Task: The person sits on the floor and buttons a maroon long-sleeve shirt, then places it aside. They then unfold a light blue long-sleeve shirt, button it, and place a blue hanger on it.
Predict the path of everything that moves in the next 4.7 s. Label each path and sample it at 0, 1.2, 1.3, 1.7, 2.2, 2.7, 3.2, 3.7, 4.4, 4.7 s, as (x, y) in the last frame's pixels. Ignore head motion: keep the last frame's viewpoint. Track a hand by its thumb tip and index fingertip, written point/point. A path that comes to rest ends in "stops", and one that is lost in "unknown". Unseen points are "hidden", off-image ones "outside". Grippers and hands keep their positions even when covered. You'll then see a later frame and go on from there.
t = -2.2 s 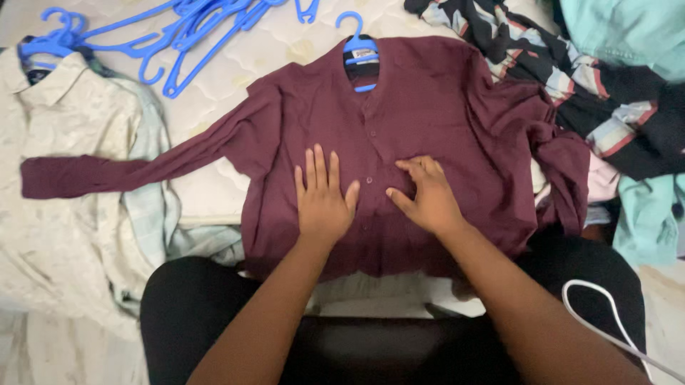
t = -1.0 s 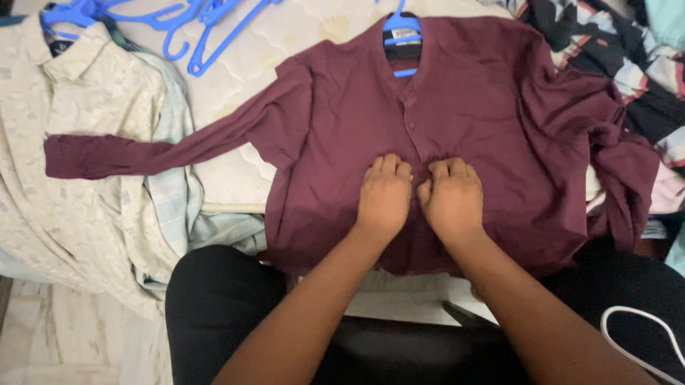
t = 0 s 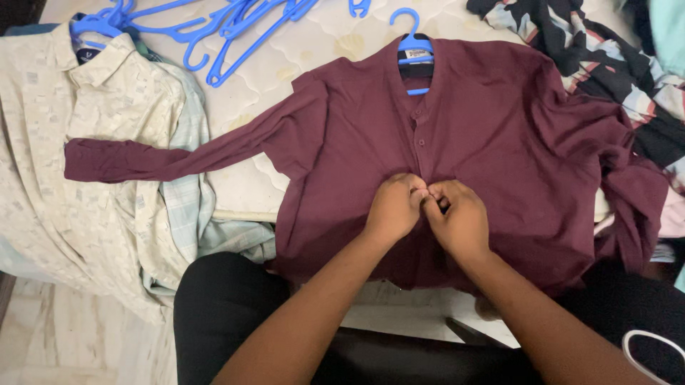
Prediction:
left hand: (423, 190)/(422, 189) (418, 188)/(419, 180) (415, 190)/(416, 163) (416, 189)/(427, 182) (419, 187)/(424, 181) (422, 192)/(422, 180) (420, 195)/(420, 176) (421, 196)/(423, 177) (419, 191)/(413, 185) (407, 203)/(405, 191)
right hand: (425, 197)/(432, 194) (422, 194)/(427, 189) (424, 194)/(428, 189) (421, 203)/(427, 194) (424, 202)/(430, 195) (422, 201)/(427, 195) (429, 194)/(430, 190) (434, 187)/(430, 189) (419, 209)/(425, 186) (461, 220)/(460, 197)

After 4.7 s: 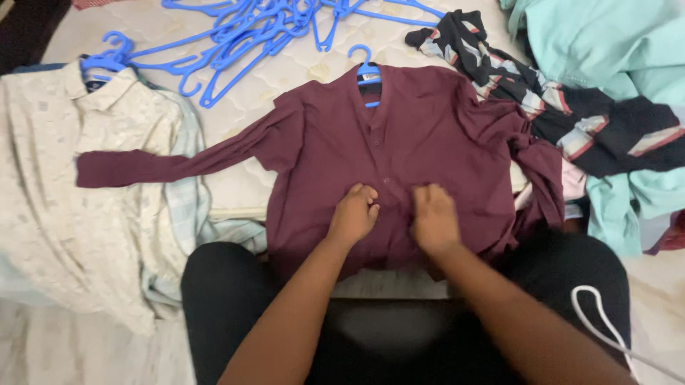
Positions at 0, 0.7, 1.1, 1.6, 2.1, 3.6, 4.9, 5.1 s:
maroon long-sleeve shirt: (387, 166) (397, 169) (390, 177) (394, 172) (391, 175) (398, 175) stops
left hand: (376, 206)/(373, 196) (384, 272)/(378, 245) (382, 235)/(392, 216) (381, 231)/(387, 217) (379, 231)/(380, 224) (400, 227)/(392, 229) (386, 219)/(384, 208) (391, 222)/(390, 211)
right hand: (421, 216)/(417, 197) (443, 281)/(457, 275) (402, 234)/(413, 226) (404, 223)/(409, 220) (400, 218)/(413, 211) (410, 218)/(414, 211) (396, 217)/(408, 208) (395, 220)/(406, 203)

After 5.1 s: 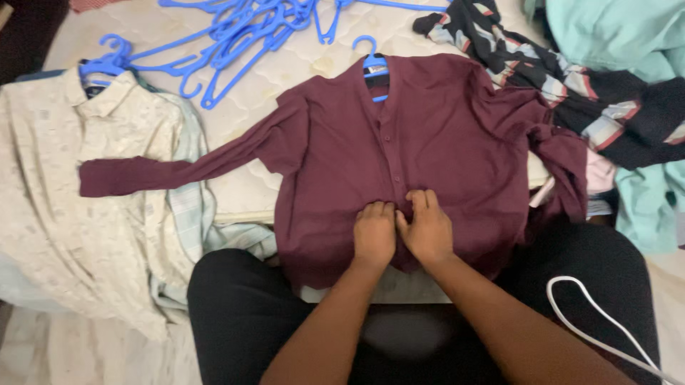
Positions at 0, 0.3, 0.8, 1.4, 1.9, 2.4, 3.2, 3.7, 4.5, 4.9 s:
left hand: (391, 216)/(391, 204) (389, 214)/(384, 213) (388, 221)/(387, 216) (385, 215)/(383, 215) (392, 224)/(390, 216) (381, 230)/(386, 226) (389, 222)/(392, 220) (390, 228)/(394, 224) (394, 228)/(393, 230) (391, 227)/(385, 224)
right hand: (396, 214)/(408, 196) (399, 218)/(413, 188) (413, 212)/(418, 194) (414, 203)/(421, 204) (413, 214)/(422, 216) (407, 226)/(419, 225) (399, 227)/(403, 222) (400, 234)/(405, 230) (403, 238)/(402, 236) (398, 238)/(401, 233)

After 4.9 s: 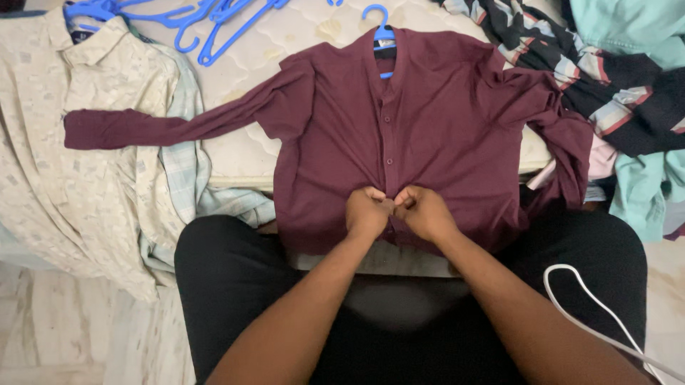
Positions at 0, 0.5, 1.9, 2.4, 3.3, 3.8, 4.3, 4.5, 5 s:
left hand: (389, 201)/(383, 198) (388, 206)/(383, 195) (393, 206)/(396, 202) (389, 220)/(391, 215) (392, 229)/(389, 223) (402, 221)/(402, 217) (392, 259)/(393, 252) (398, 255)/(400, 249) (403, 242)/(404, 242)
right hand: (395, 211)/(399, 207) (394, 217)/(403, 213) (394, 219)/(407, 206) (404, 217)/(410, 210) (409, 210)/(416, 204) (417, 214)/(414, 209) (426, 242)/(427, 232) (428, 236)/(435, 231) (417, 235)/(430, 234)

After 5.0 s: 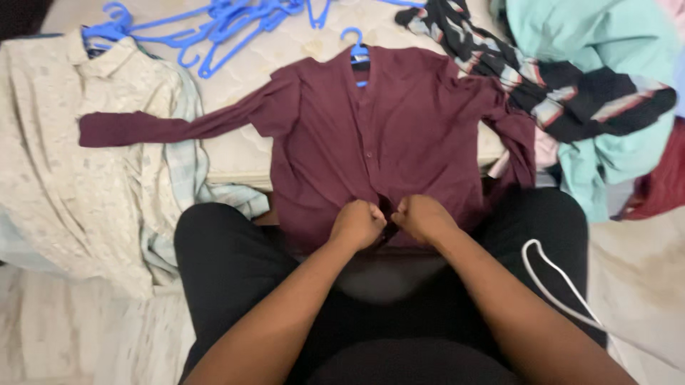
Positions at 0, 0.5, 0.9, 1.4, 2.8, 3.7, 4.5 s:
left hand: (382, 219)/(382, 220) (381, 222)/(382, 222) (386, 219)/(389, 199) (383, 215)/(388, 206) (379, 216)/(388, 201) (381, 207)/(382, 206) (380, 205)/(383, 207)
right hand: (394, 215)/(405, 215) (389, 220)/(391, 219) (390, 221)/(392, 220) (392, 219)/(392, 213) (380, 215)/(391, 208) (386, 211)/(387, 204) (387, 203)/(385, 199)

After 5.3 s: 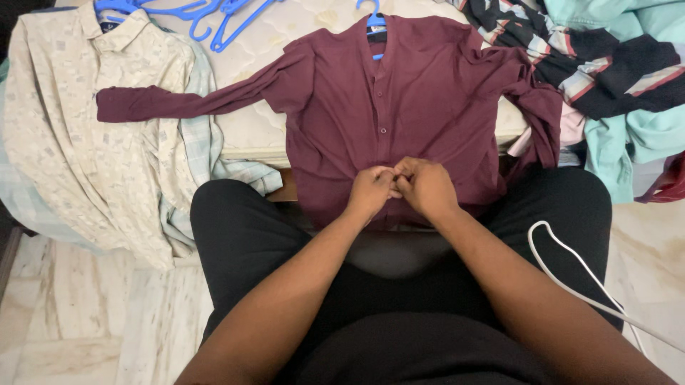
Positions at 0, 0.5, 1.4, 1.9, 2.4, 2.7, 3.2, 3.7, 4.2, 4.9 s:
maroon long-sleeve shirt: (390, 120) (394, 126) (405, 98) (402, 99) (394, 110) (391, 112) (390, 106) (387, 116) stops
left hand: (391, 172)/(400, 173) (393, 174)/(396, 173) (386, 42)/(371, 15) (345, 162)/(339, 171) (315, 144)/(315, 146) (271, 140)/(271, 149) (366, 132)/(365, 122) (372, 139)/(373, 139) (373, 142)/(370, 138) (373, 145)/(374, 140)
right hand: (401, 178)/(398, 170) (417, 183)/(412, 178) (476, 135)/(475, 123) (469, 136)/(471, 144) (495, 130)/(496, 140) (522, 117)/(517, 123) (423, 125)/(426, 125) (387, 145)/(391, 135) (380, 159)/(390, 135) (390, 141)/(392, 136)

